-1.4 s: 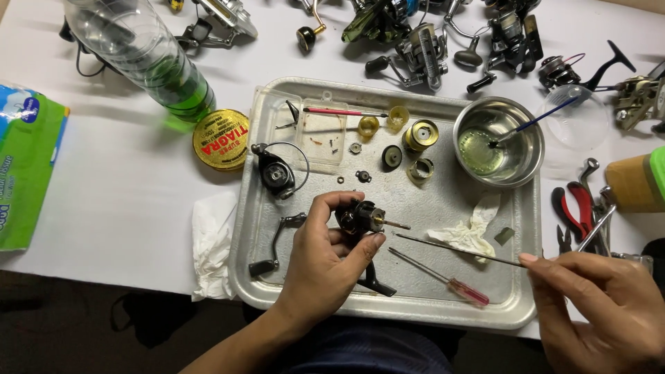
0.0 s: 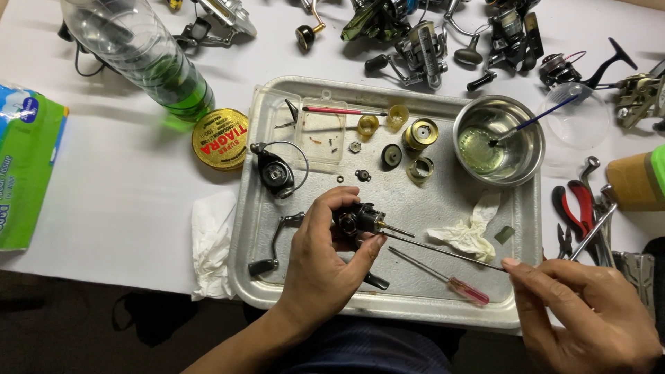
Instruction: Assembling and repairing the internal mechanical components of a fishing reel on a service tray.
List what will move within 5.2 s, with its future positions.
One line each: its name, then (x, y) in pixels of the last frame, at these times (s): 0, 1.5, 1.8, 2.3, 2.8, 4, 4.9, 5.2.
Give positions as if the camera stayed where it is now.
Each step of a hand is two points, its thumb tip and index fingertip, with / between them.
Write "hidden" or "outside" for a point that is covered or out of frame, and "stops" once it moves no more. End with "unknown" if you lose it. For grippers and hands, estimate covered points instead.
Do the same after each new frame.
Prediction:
long screwdriver with red and yellow handle: (473, 261) (472, 263) (472, 263) (471, 263) (471, 265) (464, 260) (447, 265) (440, 273)
left hand: (379, 239)/(357, 203) (379, 243)/(359, 206) (378, 243)/(358, 206) (372, 241)/(355, 205) (372, 238)/(353, 204) (368, 238)/(354, 203) (365, 242)/(352, 204) (364, 245)/(355, 205)
right hand: (512, 272)/(508, 254) (517, 280)/(516, 259) (516, 271)/(506, 261) (516, 274)/(518, 272) (512, 301)/(524, 269) (505, 274)/(495, 273) (485, 288)/(477, 269) (466, 286)/(452, 279)

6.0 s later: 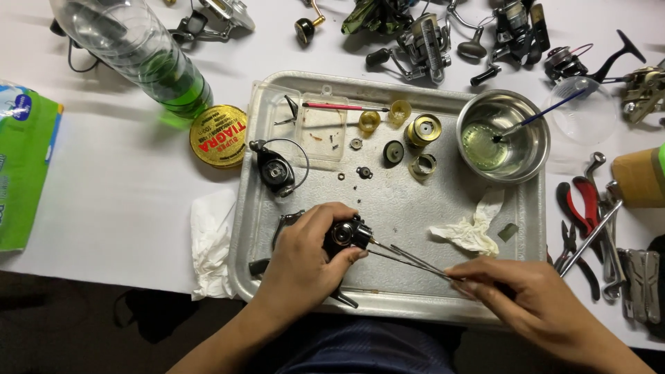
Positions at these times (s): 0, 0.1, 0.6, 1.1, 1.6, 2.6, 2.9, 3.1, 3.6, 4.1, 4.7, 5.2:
black fishing reel body: (349, 234) (344, 227) (350, 230) (351, 231) (353, 234) (352, 234) (348, 229) (335, 214) (341, 224) (343, 227) (349, 239) (348, 243)
long screwdriver with red and yellow handle: (439, 272) (454, 266) (462, 264) (463, 266) (451, 270) (445, 258) (446, 252) (461, 235) (458, 240) (455, 243) (448, 262) (441, 265)
left hand: (362, 252)/(353, 216) (362, 245)/(346, 209) (369, 249)/(353, 211) (368, 249)/(355, 211) (367, 249)/(356, 211) (363, 249)/(357, 209) (364, 245)/(351, 210) (356, 232)/(334, 200) (364, 244)/(346, 207) (363, 245)/(345, 206) (364, 252)/(353, 221) (355, 255)/(351, 226)
right hand: (467, 287)/(446, 278) (492, 283)/(469, 268) (496, 275)/(489, 264) (507, 275)/(489, 267) (482, 282)/(466, 279) (460, 287)/(452, 254) (463, 273)/(447, 250) (492, 248)/(470, 229) (483, 249)/(469, 233) (480, 254)/(468, 239) (465, 272)/(455, 272) (457, 272)/(441, 271)

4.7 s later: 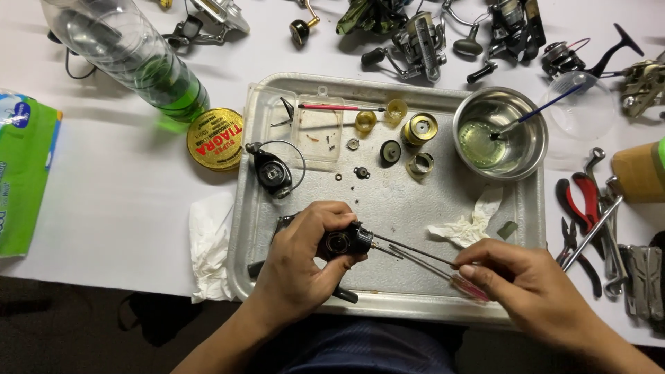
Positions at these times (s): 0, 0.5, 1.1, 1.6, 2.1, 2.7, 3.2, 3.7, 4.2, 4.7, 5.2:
black fishing reel body: (346, 241) (346, 245) (325, 219) (325, 216) (356, 220) (420, 229) (426, 233) (395, 237) (376, 242) (384, 245) (356, 260)
long screwdriver with red and yellow handle: (447, 263) (441, 266) (448, 236) (438, 249) stops
metal crank handle with black knob: (273, 238) (273, 238) (273, 238) (273, 238) (273, 238) (273, 238) (280, 225) (283, 229) (317, 243) (344, 240) (334, 262)
left hand: (361, 254)/(350, 223) (352, 256)/(348, 228) (345, 230)/(322, 198) (342, 225)/(322, 195) (362, 232)/(344, 213) (363, 282)/(370, 244) (289, 232)/(281, 211) (293, 235)/(290, 225) (344, 265)/(339, 246) (348, 251)/(344, 242) (337, 244)/(339, 234)
right hand: (464, 272)/(454, 273) (457, 273)/(440, 271) (468, 251)/(460, 233) (447, 252)/(452, 243) (381, 281)/(375, 264) (467, 266)/(458, 261) (472, 268)/(469, 265) (415, 275)/(407, 271) (408, 275)/(400, 274) (429, 273)/(423, 273) (393, 278)/(391, 270)

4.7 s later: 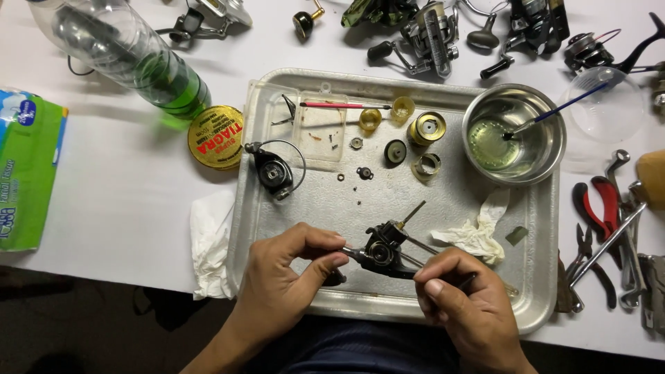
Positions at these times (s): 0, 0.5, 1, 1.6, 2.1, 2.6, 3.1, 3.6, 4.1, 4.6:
black fishing reel body: (384, 248) (356, 262) (355, 251) (363, 256) stops
metal crank handle with black knob: (335, 252) (327, 271) (305, 269) (287, 242) (237, 204) (239, 193) (313, 214) stops
small red paintbrush: (344, 105) (344, 105) (344, 105) (344, 105) (330, 105) (410, 118) (462, 201) (435, 227) (438, 232) (439, 244)
left hand: (344, 257)/(341, 248) (335, 248)/(339, 236) (333, 244)/(332, 234) (348, 249)/(348, 234) (308, 224)/(304, 212) (313, 216)/(310, 209) (343, 231)/(350, 227) (342, 233)/(351, 234) (344, 236)/(351, 234) (348, 235)/(352, 235)
right hand: (429, 281)/(423, 280) (393, 283)/(392, 273) (388, 274)/(395, 269) (363, 245)/(364, 234) (325, 117)/(332, 94) (385, 101)/(396, 94) (455, 209)/(489, 178) (422, 237)/(448, 212) (426, 237)/(456, 218) (432, 253)/(445, 249)

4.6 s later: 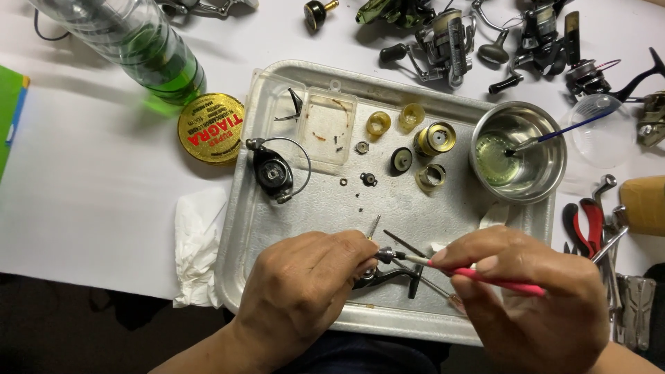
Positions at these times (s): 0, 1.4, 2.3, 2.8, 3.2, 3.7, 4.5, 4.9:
black fishing reel body: (370, 275) (370, 275) (367, 251) (404, 254) (400, 252) (409, 247) (418, 246) (416, 245)
metal crank handle with black knob: (376, 256) (286, 251) (319, 242) (344, 269) (350, 272) (369, 265) (361, 265) (363, 261)
small red paintbrush: (470, 273) (345, 99) (356, 103) stops
left hand: (367, 256)/(371, 256) (313, 257)/(302, 242) (327, 246)/(317, 237) (370, 273)/(356, 264) (375, 275)/(362, 269) (380, 274)/(369, 265) (386, 272)/(376, 244) (377, 264)/(384, 248)
right hand: (458, 280)/(474, 278) (344, 111)/(346, 95) (398, 271)/(410, 263) (436, 290)/(453, 295) (426, 294)/(446, 297) (427, 289)/(447, 293) (425, 285)/(448, 294) (420, 282)/(444, 297)

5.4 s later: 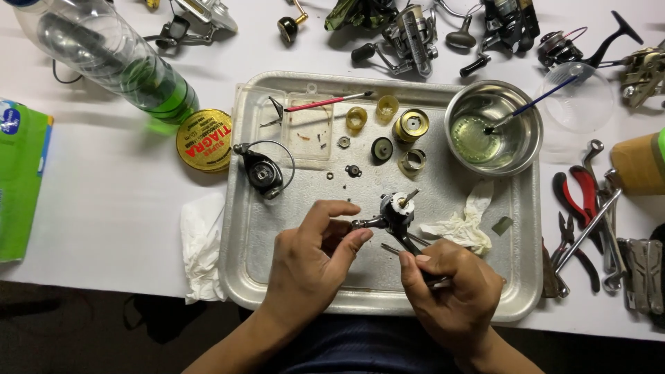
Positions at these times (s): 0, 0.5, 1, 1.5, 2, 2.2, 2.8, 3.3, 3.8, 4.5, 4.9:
black fishing reel body: (396, 215) (400, 213) (411, 211) (402, 213) (406, 224) (430, 212) (404, 228) (434, 208) (409, 231) (409, 230) (411, 222)
metal crank handle with black knob: (348, 228) (351, 229) (366, 223) (365, 228) (359, 228) (371, 224) (364, 225) (381, 231) (358, 230) (359, 228) (378, 248)
left hand: (369, 235)/(357, 214) (355, 241)/(363, 212) (363, 234)/(373, 195) (375, 281)/(393, 269) (337, 203)/(345, 189) (345, 238)/(350, 231) (358, 199)/(360, 204) (372, 276)/(368, 273) (340, 206)/(336, 207) (344, 201)/(338, 203) (396, 292)/(383, 282)
right hand: (403, 256)/(428, 270) (411, 250)/(434, 263) (423, 252)/(448, 268) (410, 250)/(433, 263) (432, 267)/(456, 282) (450, 254)/(475, 273) (424, 267)/(450, 282) (442, 248)/(466, 269) (436, 269)/(466, 282) (435, 267)/(465, 283) (424, 260)/(451, 275)

